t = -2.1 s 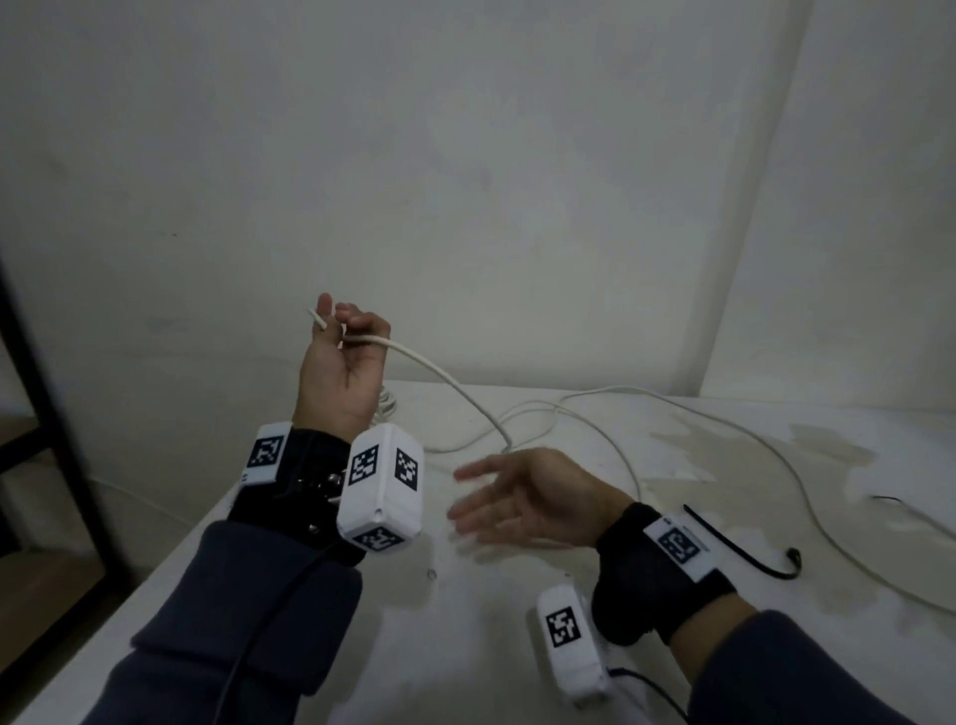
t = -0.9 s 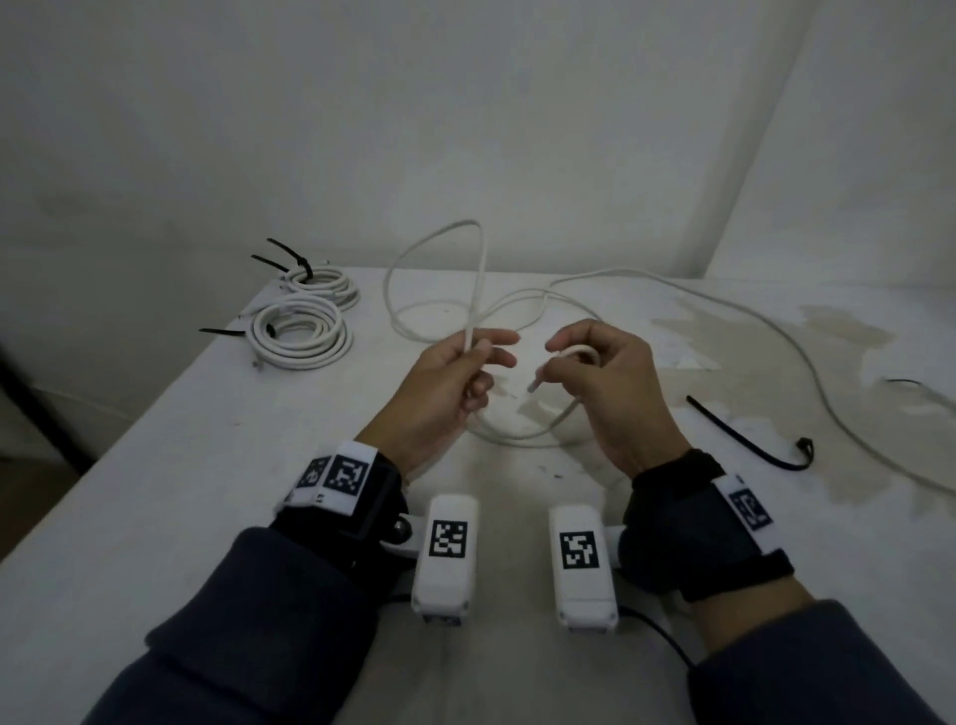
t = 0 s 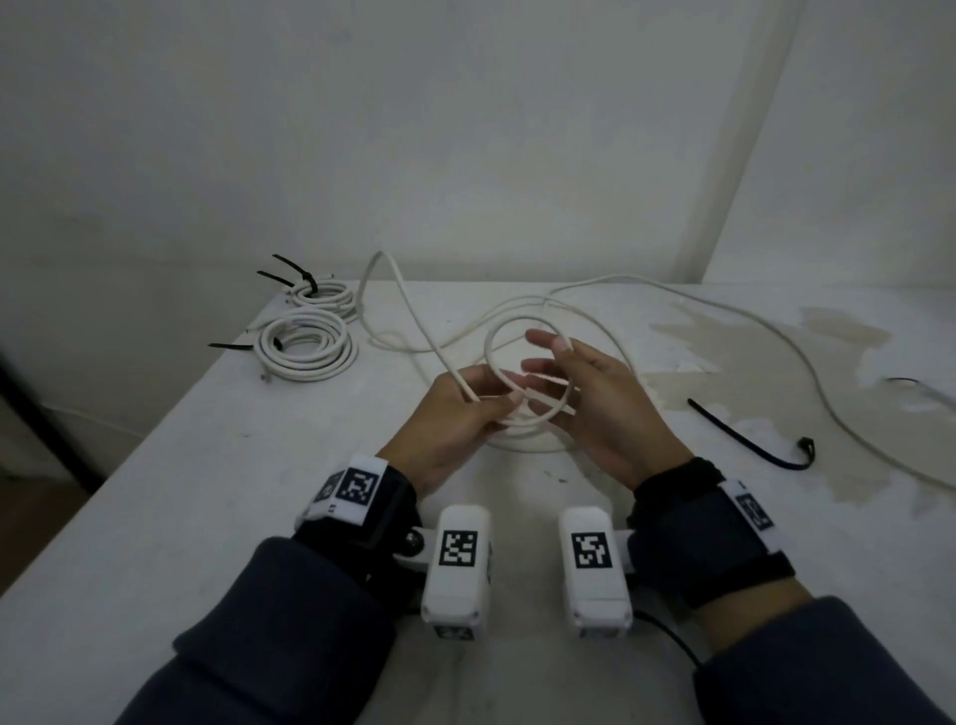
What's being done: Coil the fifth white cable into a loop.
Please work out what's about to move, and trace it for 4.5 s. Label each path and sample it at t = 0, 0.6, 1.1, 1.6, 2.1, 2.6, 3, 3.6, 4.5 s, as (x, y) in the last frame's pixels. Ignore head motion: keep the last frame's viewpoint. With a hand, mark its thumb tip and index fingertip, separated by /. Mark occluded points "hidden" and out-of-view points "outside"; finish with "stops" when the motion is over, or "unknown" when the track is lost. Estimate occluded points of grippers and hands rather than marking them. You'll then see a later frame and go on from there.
long white cable: (526, 366) (535, 384) (509, 372) (513, 354) (524, 381) (510, 389) stops
left hand: (518, 398)/(530, 385) (515, 398)/(519, 391) (498, 351)/(491, 379) (492, 336)/(534, 346) (434, 324)/(454, 312) (484, 333)/(518, 342) (489, 340)/(480, 365) (489, 333)/(487, 353) (477, 343)/(497, 349)
right hand: (551, 340)/(524, 336) (528, 408)/(529, 383) (522, 390)/(520, 356) (553, 337)/(530, 354) (568, 337)/(571, 354) (509, 347)/(518, 366) (510, 346)/(512, 336) (522, 357)/(512, 330) (531, 365)/(526, 351)

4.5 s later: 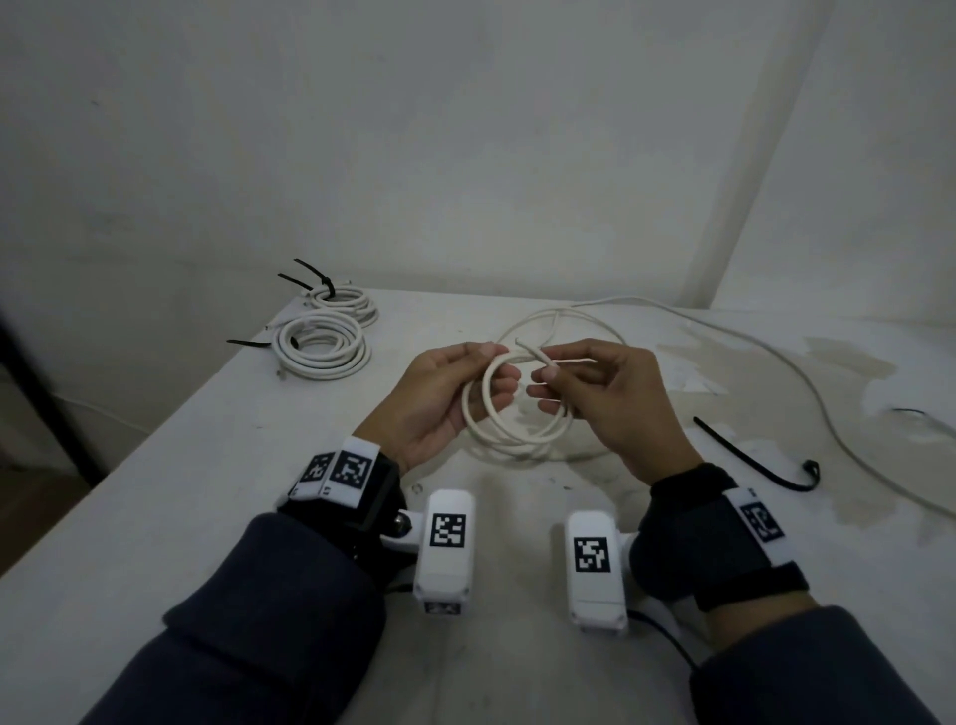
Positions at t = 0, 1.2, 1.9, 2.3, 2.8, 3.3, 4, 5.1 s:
long white cable: (518, 398) (518, 419) (519, 407) (532, 396) (563, 358) (559, 368) (552, 401) (540, 404)
left hand: (493, 348)/(511, 355) (496, 380)/(533, 379) (503, 364)/(542, 352) (508, 349)/(530, 340) (531, 393)/(528, 410) (510, 420)/(497, 431) (506, 355)/(520, 331) (518, 377)/(530, 364)
right hand: (544, 371)/(540, 357) (540, 398)/(535, 376) (527, 386)/(547, 376) (550, 355)/(548, 397) (623, 310)/(610, 338) (605, 325)/(589, 341) (563, 364)/(570, 374) (548, 367)/(558, 359)

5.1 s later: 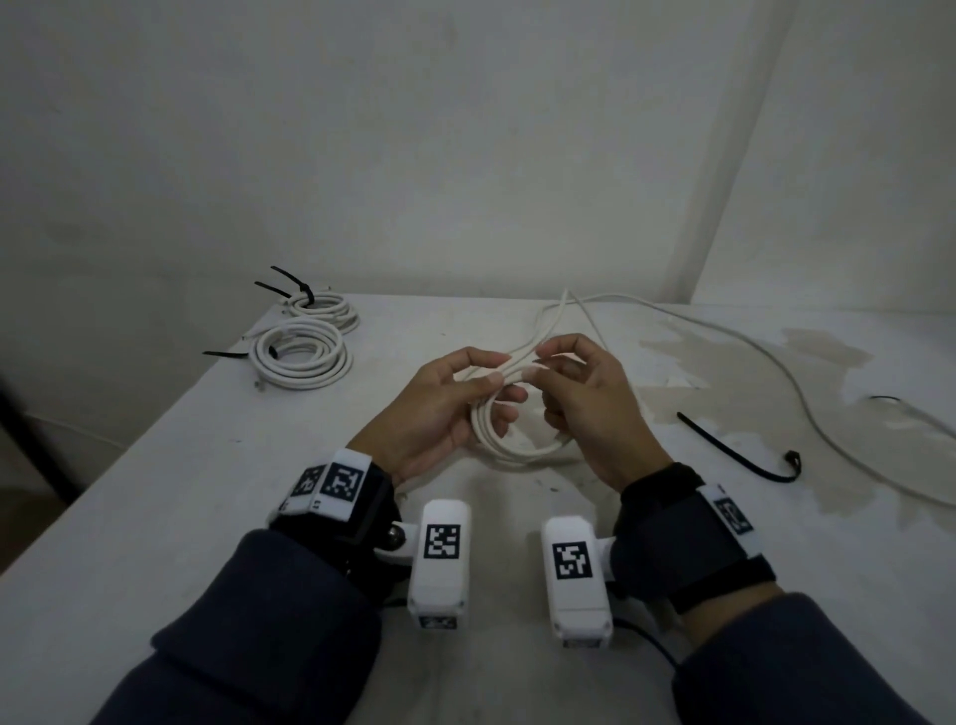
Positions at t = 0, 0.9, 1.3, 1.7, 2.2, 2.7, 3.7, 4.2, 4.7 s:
long white cable: (521, 407) (475, 315) (483, 267) (490, 255) (517, 251) (568, 198) (532, 243) (534, 259) (515, 280)
left hand: (499, 380)/(510, 367) (500, 231)/(477, 258) (487, 182)/(467, 218) (487, 162)/(468, 199) (500, 158)/(504, 188) (521, 323)/(515, 325) (479, 218)/(497, 189) (498, 205)/(538, 195) (476, 253)/(519, 225)
right hand: (528, 369)/(538, 360) (494, 276)/(503, 247) (503, 230)/(486, 194) (516, 212)/(514, 245) (551, 184)/(520, 222) (625, 155)/(583, 162) (561, 193)/(530, 214) (556, 196)/(553, 208) (523, 219)/(538, 237)

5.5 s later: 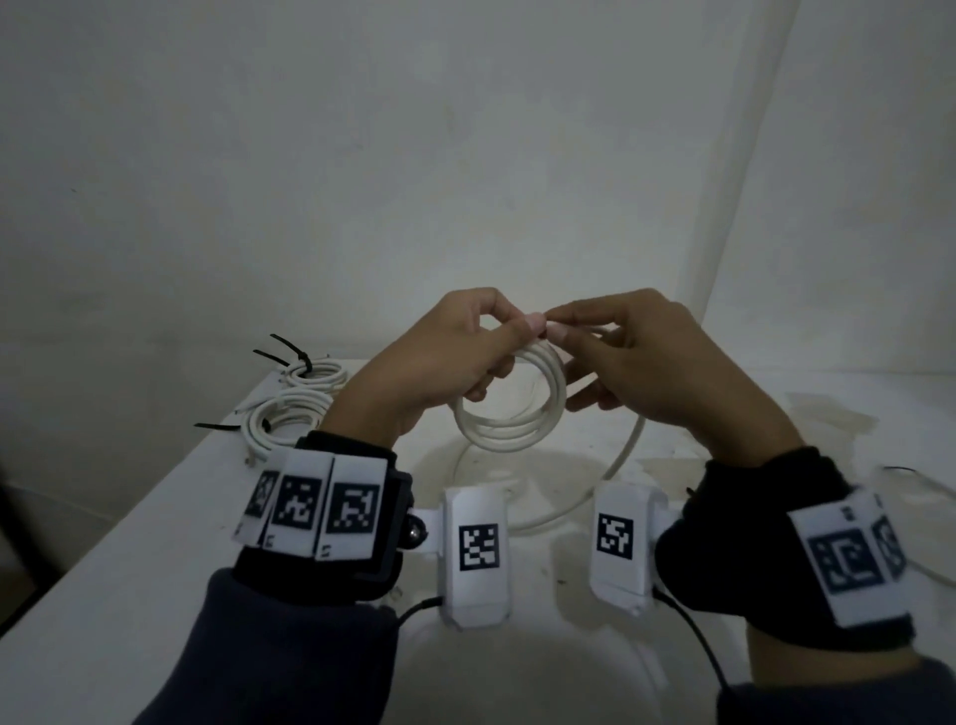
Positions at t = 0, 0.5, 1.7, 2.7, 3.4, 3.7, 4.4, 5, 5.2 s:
long white cable: (511, 393) (497, 365) (545, 317) (564, 307) (547, 332) (550, 334) (543, 326) (540, 358) (523, 361)
left hand: (544, 311)/(528, 339) (510, 277)/(499, 314) (502, 261)/(537, 256) (489, 301)/(434, 268) (515, 310)/(551, 265) (511, 242)/(566, 267) (502, 281)/(537, 263) (512, 316)/(545, 325) (499, 294)/(510, 328)
right hand: (542, 321)/(524, 321) (545, 315)/(526, 319) (596, 249)/(558, 272) (616, 256)/(597, 246) (578, 272)/(559, 286) (586, 273)/(584, 295) (570, 282)/(547, 249) (544, 293)/(534, 300) (530, 294)/(532, 264)

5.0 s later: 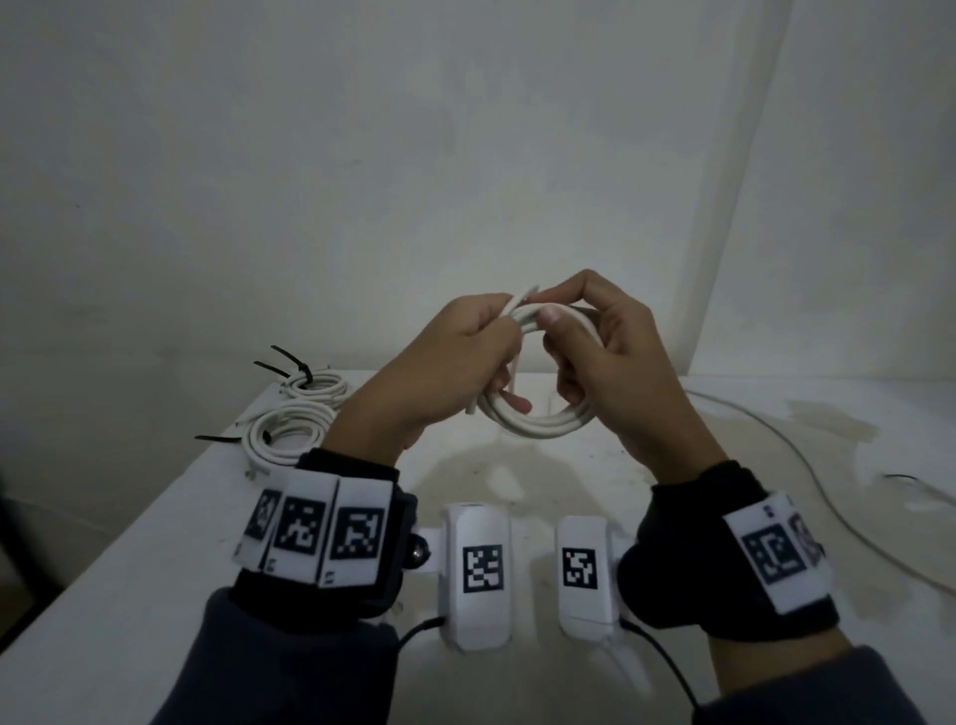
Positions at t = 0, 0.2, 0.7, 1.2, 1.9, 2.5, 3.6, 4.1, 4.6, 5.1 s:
long white cable: (538, 369) (521, 372) (500, 367) (518, 318) (566, 321) (547, 302) (522, 357) (502, 376) (476, 393) (475, 350)
left hand: (509, 328)/(542, 337) (497, 307)/(508, 340) (512, 297)/(513, 322) (498, 242)/(512, 270) (523, 269)/(560, 295) (531, 397)/(531, 399) (483, 288)/(486, 307) (532, 306)/(487, 326) (524, 351)/(504, 338) (495, 268)/(498, 291)
right hand: (541, 305)/(532, 313) (528, 307)/(529, 277) (536, 314)/(540, 311) (566, 274)/(517, 277) (610, 261)/(576, 273) (610, 254)/(597, 273) (559, 298)/(532, 311) (524, 310)/(525, 290) (539, 324)/(539, 339) (546, 301)/(540, 325)

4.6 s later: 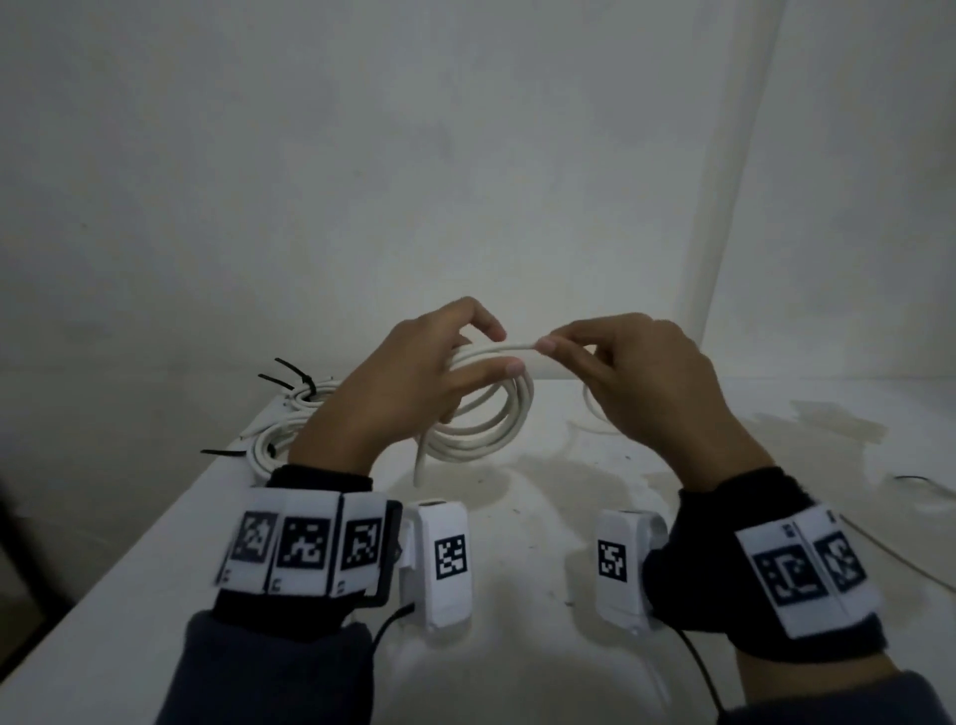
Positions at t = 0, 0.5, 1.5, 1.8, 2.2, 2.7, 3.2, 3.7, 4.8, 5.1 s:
long white cable: (478, 404) (476, 360) (592, 321) (549, 327) (547, 345) (506, 373) (505, 379) (500, 375) (478, 410) (472, 400)
left hand: (525, 360)/(505, 348) (494, 279)/(497, 302) (501, 314)/(550, 356) (554, 408)/(558, 429) (493, 343)/(503, 295) (470, 300)/(505, 334) (468, 310)/(511, 322) (473, 302)/(502, 330) (516, 299)/(499, 368) (523, 301)/(510, 338)
right hand: (540, 333)/(540, 347) (546, 310)/(541, 335) (647, 269)/(598, 282) (605, 272)/(562, 284) (600, 307)/(559, 314) (536, 325)/(498, 338) (534, 322)/(503, 351) (524, 321)/(501, 305) (518, 331)/(509, 317) (532, 328)/(545, 330)

